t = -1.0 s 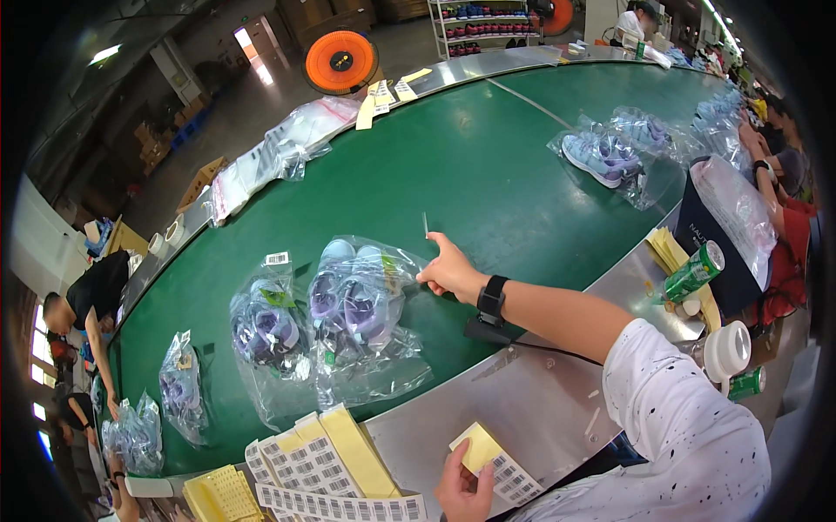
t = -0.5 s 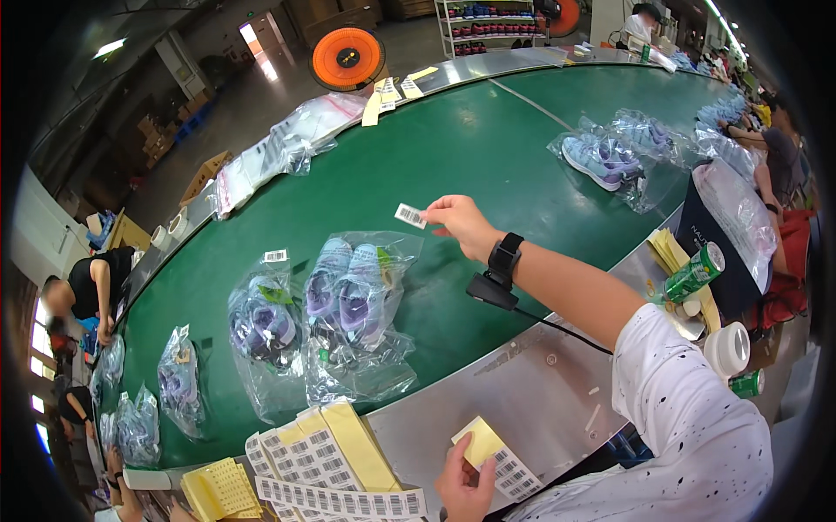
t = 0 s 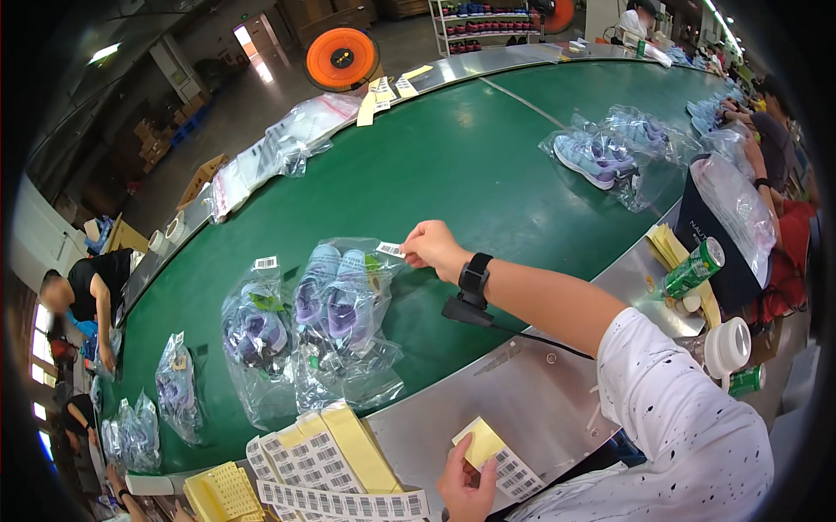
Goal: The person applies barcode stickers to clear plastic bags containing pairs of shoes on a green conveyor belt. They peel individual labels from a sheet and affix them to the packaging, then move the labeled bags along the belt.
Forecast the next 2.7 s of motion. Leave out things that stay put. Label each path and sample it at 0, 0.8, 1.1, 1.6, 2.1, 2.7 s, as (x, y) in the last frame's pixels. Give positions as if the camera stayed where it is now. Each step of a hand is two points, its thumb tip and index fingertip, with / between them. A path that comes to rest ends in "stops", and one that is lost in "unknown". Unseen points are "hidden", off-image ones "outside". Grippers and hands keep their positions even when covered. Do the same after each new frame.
white barcode sticker: (389, 249) (325, 228) stops
yellow-backed barcode label strip: (498, 461) (488, 466) (493, 465) (484, 460) (519, 469) (505, 457)
clear bag of blue-purple shoes: (597, 159) (597, 159) (580, 156) (471, 267) stops
left hand: (492, 460)/(468, 436) (478, 466)/(459, 444) (478, 460)/(458, 441) (468, 452)/(446, 440) (501, 459)/(496, 446) (481, 452)/(454, 428)
right hand: (401, 247)/(406, 243) (404, 227)/(405, 220) (576, 174)/(574, 165) (482, 357)/(483, 343) (530, 444)/(526, 433) (549, 388)/(552, 385)

